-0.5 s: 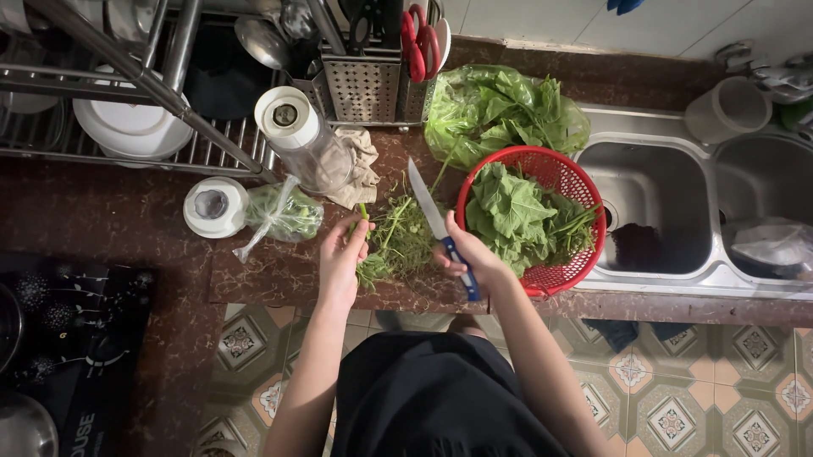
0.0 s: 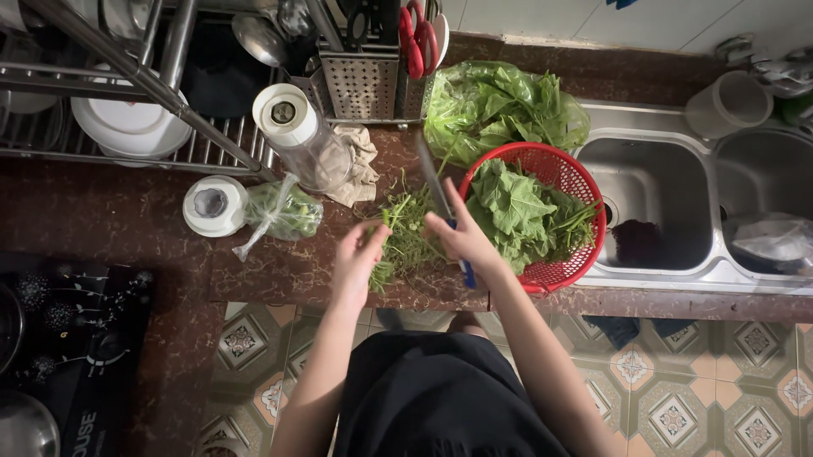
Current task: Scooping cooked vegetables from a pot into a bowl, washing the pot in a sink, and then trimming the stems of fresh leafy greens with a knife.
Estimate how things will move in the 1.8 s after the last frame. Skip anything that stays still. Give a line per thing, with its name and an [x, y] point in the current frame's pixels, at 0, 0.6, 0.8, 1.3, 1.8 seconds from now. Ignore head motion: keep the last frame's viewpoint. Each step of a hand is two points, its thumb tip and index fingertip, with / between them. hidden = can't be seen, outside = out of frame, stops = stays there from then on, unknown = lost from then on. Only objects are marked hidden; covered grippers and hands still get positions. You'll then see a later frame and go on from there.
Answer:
blue-handled knife: [447, 216] [571, 208] [573, 199] [491, 188] [491, 187]
leafy green stem: [380, 254] [426, 259] [436, 250] [447, 222] [442, 219]
left hand: [383, 229]/[385, 222] [423, 233]/[436, 223] [429, 220]/[440, 204] [439, 212]/[429, 179] [419, 196]/[433, 171]
right hand: [429, 219]/[450, 181] [546, 207]/[602, 173] [548, 189]/[606, 152] [450, 220]/[517, 148] [461, 211]/[525, 132]

